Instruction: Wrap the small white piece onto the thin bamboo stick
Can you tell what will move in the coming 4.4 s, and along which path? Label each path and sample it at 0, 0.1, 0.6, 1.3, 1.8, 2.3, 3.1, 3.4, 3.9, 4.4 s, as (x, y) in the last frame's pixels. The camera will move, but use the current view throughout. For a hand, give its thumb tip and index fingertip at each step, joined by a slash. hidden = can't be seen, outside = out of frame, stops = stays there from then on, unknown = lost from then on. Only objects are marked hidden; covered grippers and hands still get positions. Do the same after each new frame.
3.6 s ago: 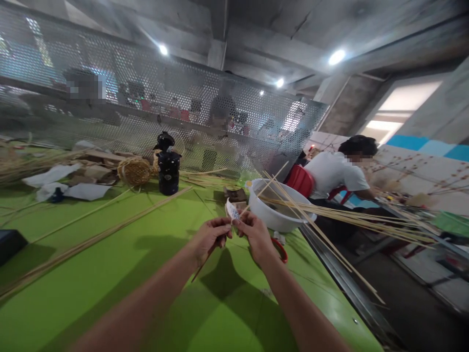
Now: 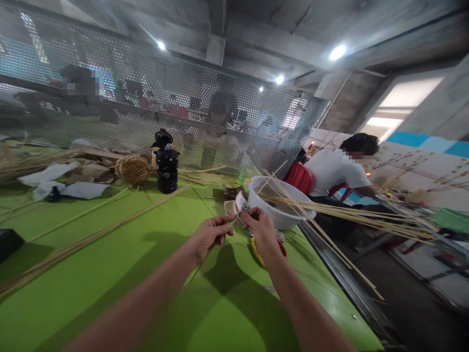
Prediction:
small white paper piece: (241, 203) (238, 204) (239, 205) (233, 207) (238, 206) (234, 206) (230, 210) (229, 210) (235, 205) (232, 207)

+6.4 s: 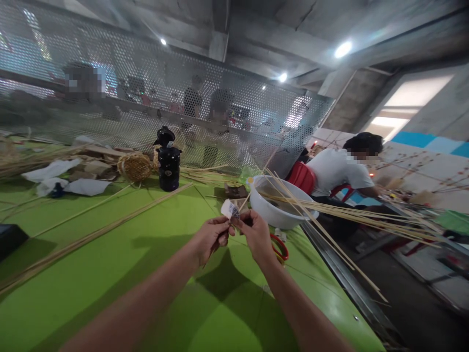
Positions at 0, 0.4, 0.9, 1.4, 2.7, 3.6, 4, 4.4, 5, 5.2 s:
small white paper piece: (229, 209) (232, 208) (237, 203) (234, 207) (237, 205) (244, 200) (239, 202) (242, 202) (243, 201) (232, 209)
right hand: (235, 217)/(242, 220) (234, 216)/(243, 220) (238, 213)/(246, 219) (237, 214)/(245, 219) (239, 214)/(245, 217) (245, 210)/(251, 216) (240, 212)/(248, 217) (244, 210)/(250, 215) (242, 211)/(248, 215) (235, 216)/(243, 220)

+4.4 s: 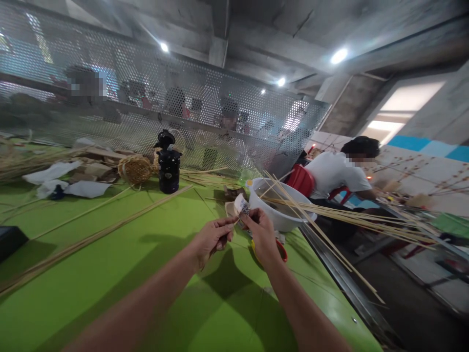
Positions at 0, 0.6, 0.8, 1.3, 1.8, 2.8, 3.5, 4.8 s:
small white paper piece: (241, 204) (243, 204) (232, 211) (239, 205) (236, 207) (240, 203) (244, 202) (238, 208)
left hand: (235, 226)/(239, 220) (234, 226)/(239, 221) (231, 224)/(234, 222) (233, 226)/(239, 222) (234, 226)/(237, 224) (231, 225)/(237, 222) (233, 225)/(239, 221) (235, 225)/(234, 229)
right hand: (243, 212)/(249, 217) (242, 213)/(248, 217) (234, 218)/(242, 222) (240, 215)/(245, 218) (238, 215)/(245, 219) (239, 214)/(246, 220) (244, 211)/(249, 216) (240, 216)/(246, 218)

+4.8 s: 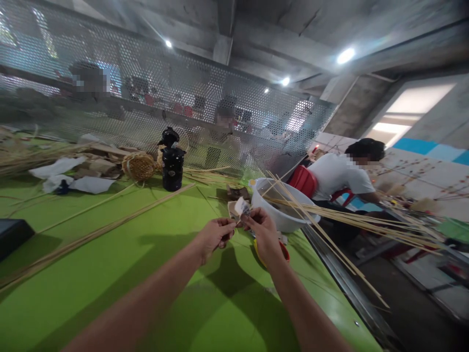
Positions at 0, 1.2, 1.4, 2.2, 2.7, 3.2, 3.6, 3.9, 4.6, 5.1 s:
thin bamboo stick: (244, 214) (246, 209) (246, 211) (246, 213) (247, 211) (248, 213) (249, 210) (253, 207) (250, 208) (249, 207)

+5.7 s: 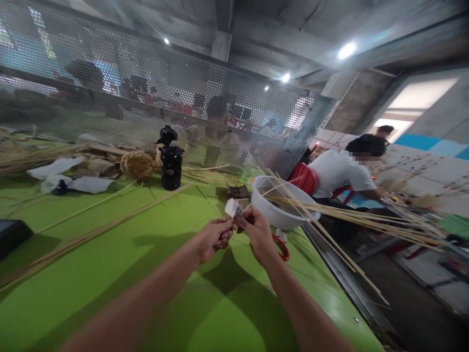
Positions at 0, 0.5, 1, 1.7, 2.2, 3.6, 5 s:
small white paper piece: (232, 208) (238, 205) (236, 206) (235, 209) (241, 202) (232, 210) (206, 242)
thin bamboo stick: (248, 207) (249, 205) (249, 204) (249, 204) (253, 202) (250, 199) (218, 174)
left hand: (235, 222)/(234, 228) (235, 223)/(235, 231) (237, 222)/(235, 229) (236, 222)/(234, 226) (236, 222)/(234, 227) (235, 222)/(234, 229) (224, 206)/(223, 208)
right hand: (236, 216)/(245, 218) (240, 214)/(249, 217) (239, 214)/(247, 217) (239, 215)/(247, 218) (241, 212)/(249, 216) (237, 216)/(246, 219) (215, 246)/(225, 242)

